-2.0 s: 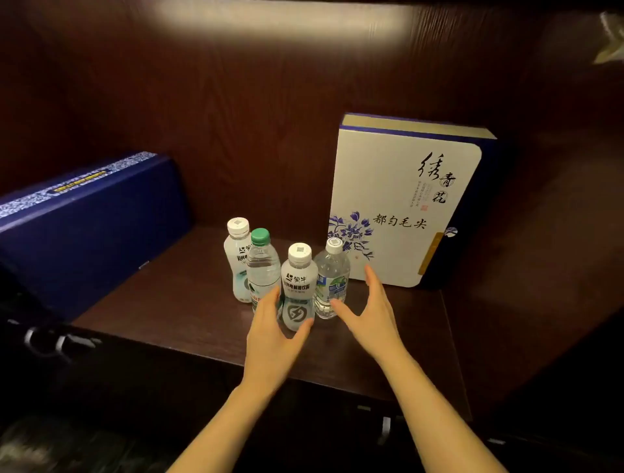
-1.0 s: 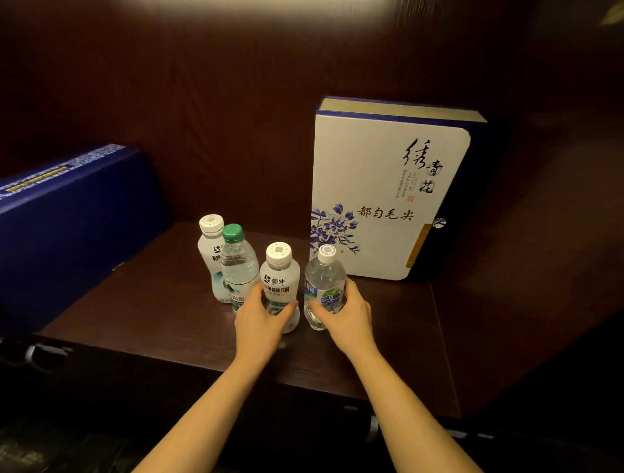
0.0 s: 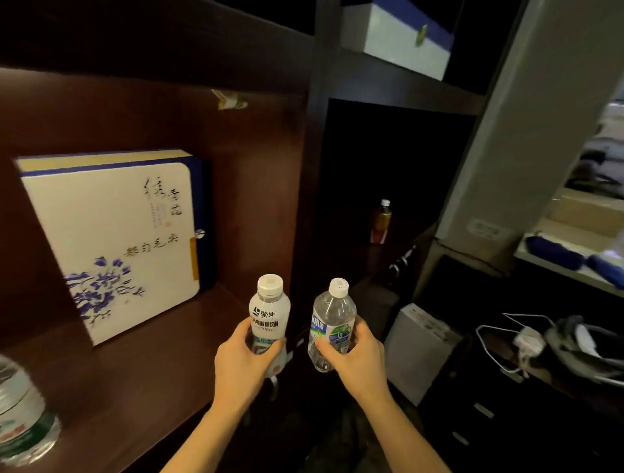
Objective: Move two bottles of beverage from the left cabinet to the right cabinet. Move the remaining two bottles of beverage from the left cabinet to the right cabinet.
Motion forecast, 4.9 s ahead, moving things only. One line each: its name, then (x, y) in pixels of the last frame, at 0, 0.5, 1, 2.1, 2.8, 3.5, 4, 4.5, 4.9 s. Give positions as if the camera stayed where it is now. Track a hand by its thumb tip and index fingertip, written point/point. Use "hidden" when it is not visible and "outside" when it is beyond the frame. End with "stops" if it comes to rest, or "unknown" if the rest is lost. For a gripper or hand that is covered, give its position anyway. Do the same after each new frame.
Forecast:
white drink bottle: (269, 322) (366, 311) (382, 268) (341, 234) (336, 238) (340, 235) stops
clear bottle with blue-green label: (332, 324) (427, 320) (427, 278) (371, 235) (353, 237) stops
left hand: (283, 342)/(265, 316) (381, 330)/(360, 303) (396, 280)/(375, 264) (355, 240)/(336, 235) (349, 242)/(331, 240) (355, 241)/(327, 233) (369, 219)/(343, 205) (329, 239)/(300, 218) (216, 310)/(157, 294)
right hand: (317, 342)/(338, 314) (409, 332)/(431, 315) (419, 286)/(433, 269) (373, 235)/(376, 226) (362, 238)/(361, 228) (373, 230)/(371, 215) (392, 216)/(393, 192) (375, 225)/(367, 182) (271, 282)/(245, 230)

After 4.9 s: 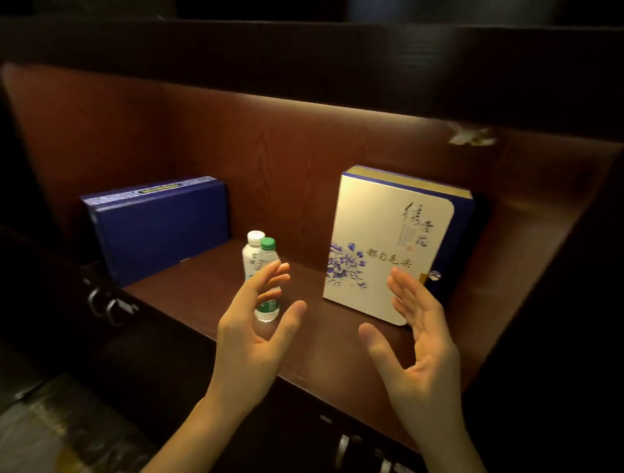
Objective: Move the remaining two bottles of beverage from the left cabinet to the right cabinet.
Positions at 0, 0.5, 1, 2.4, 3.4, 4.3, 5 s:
white drink bottle: (252, 256) (252, 256) (252, 256) (277, 279) outside (541, 402) (515, 387)
green-capped water bottle: (267, 280) (267, 280) (268, 279) (332, 306) outside outside (620, 423)
left hand: (300, 303)/(284, 260) (242, 275)/(228, 253) (257, 284)/(235, 260) (278, 311)/(276, 281) outside (557, 440)/(520, 396) (531, 422)/(507, 384)
right hand: (362, 332)/(396, 272) (281, 289)/(304, 261) (253, 294)/(273, 270) (303, 321)/(335, 302) outside outside (587, 437)/(613, 417)

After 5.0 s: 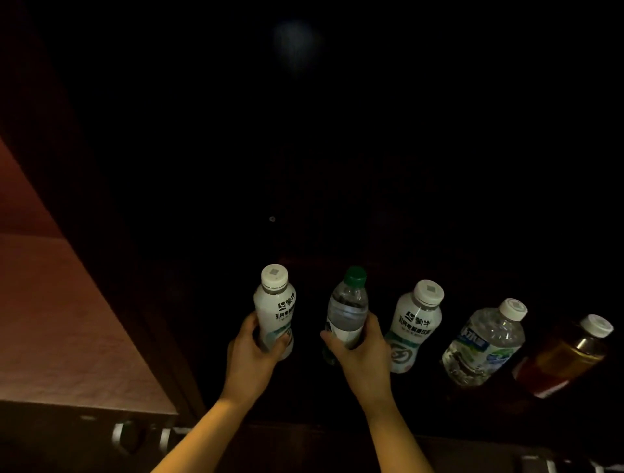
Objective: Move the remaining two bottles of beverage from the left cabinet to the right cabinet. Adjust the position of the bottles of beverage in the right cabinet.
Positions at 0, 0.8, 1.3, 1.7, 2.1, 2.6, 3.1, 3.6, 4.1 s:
white drink bottle: (275, 310) (275, 309) (265, 331) stops
green-capped water bottle: (346, 314) (345, 315) (328, 325) stops
white floral tea gift box: (73, 191) (73, 191) (73, 191) (73, 191) (73, 191) (73, 191) (73, 191) (113, 182) (99, 195)
left hand: (288, 338)/(269, 310) (290, 342)/(258, 302) (265, 374)/(237, 291) (19, 415)/(52, 300) outside outside (62, 233)/(54, 217) (90, 227)/(90, 215) (58, 236)/(69, 226)
right hand: (322, 335)/(347, 309) (320, 342)/(359, 303) (314, 401)/(397, 341) outside/(257, 446) outside outside/(70, 222) (154, 237)/(216, 220) (172, 232)/(224, 231) (159, 242)/(202, 241)

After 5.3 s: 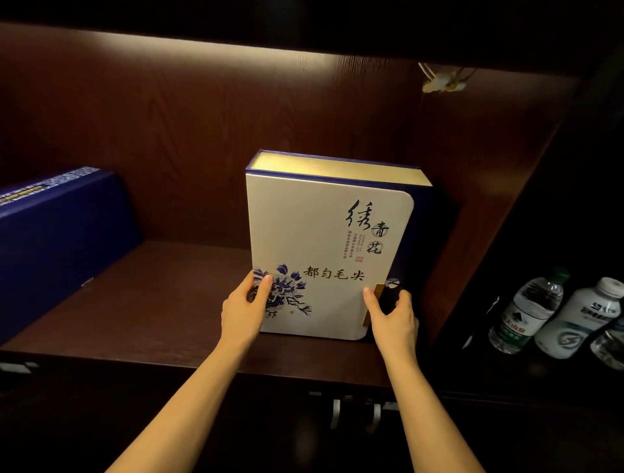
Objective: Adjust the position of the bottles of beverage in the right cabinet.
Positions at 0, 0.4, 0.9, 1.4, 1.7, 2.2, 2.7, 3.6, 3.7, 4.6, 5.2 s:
blue gift box with patterned stripe: (63, 249) (63, 249) (63, 249) (63, 249) (63, 249) (63, 249) (63, 249) (73, 267) (76, 271) (74, 271) (92, 273)
left hand: (269, 274)/(263, 280) (268, 276)/(261, 279) (271, 281)/(239, 257) (192, 285)/(151, 240) (46, 314)/outside outside outside outside outside outside (14, 184)/(22, 186)
right hand: (368, 289)/(393, 290) (367, 291)/(393, 290) (372, 288)/(417, 271) (321, 297)/(372, 242) (187, 317)/(242, 243) (79, 281)/(133, 225) (75, 218)/(112, 193) (49, 190)/(97, 187) (50, 190)/(94, 187) (55, 192)/(76, 190) unknown

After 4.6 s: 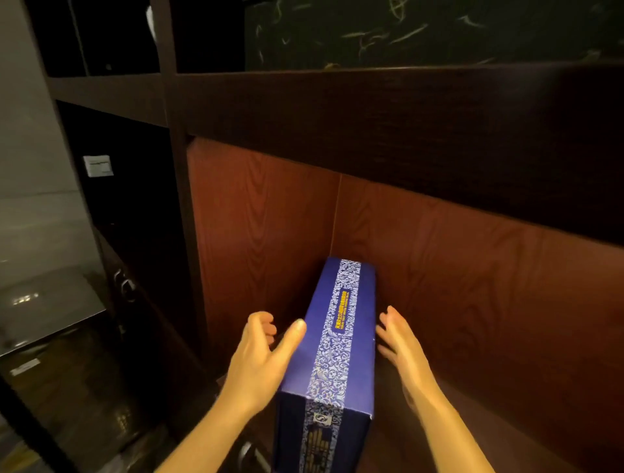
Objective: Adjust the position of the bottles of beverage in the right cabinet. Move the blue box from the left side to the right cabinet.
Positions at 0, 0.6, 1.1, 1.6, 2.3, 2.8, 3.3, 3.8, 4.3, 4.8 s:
blue gift box with patterned stripe: (331, 366) (330, 352) (344, 357) (358, 367) (354, 365) (352, 366) (348, 362) (349, 371) (349, 371) hidden
left hand: (301, 323)/(277, 319) (326, 269)/(326, 267) (320, 267)/(320, 259) (310, 276)/(301, 269) (296, 294)/(273, 285) (294, 298)/(269, 288) (294, 293)/(270, 277) (344, 294)/(341, 266) (601, 451)/(601, 390) unknown

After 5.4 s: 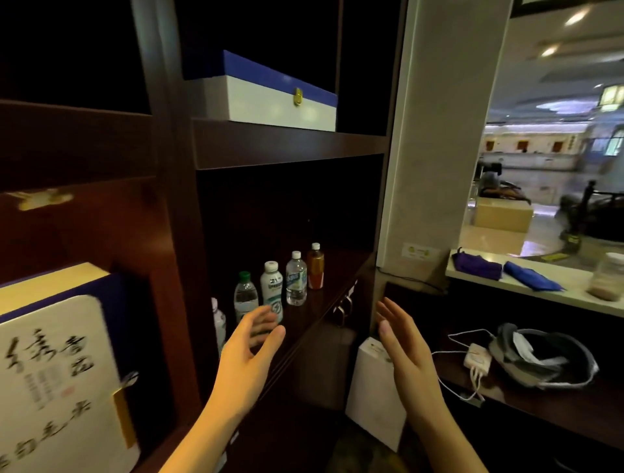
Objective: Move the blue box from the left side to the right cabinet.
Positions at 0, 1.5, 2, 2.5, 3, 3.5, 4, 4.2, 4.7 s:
left hand: (283, 325)/(274, 305) (308, 290)/(289, 281) (306, 293)/(291, 283) (307, 292)/(289, 285) (304, 296)/(289, 285) (308, 289)/(290, 285) (308, 285)/(287, 289) (309, 283)/(289, 290) (315, 283)/(288, 292)
right hand: (380, 326)/(382, 297) (325, 280)/(330, 266) (317, 285)/(314, 272) (313, 284)/(316, 272) stops

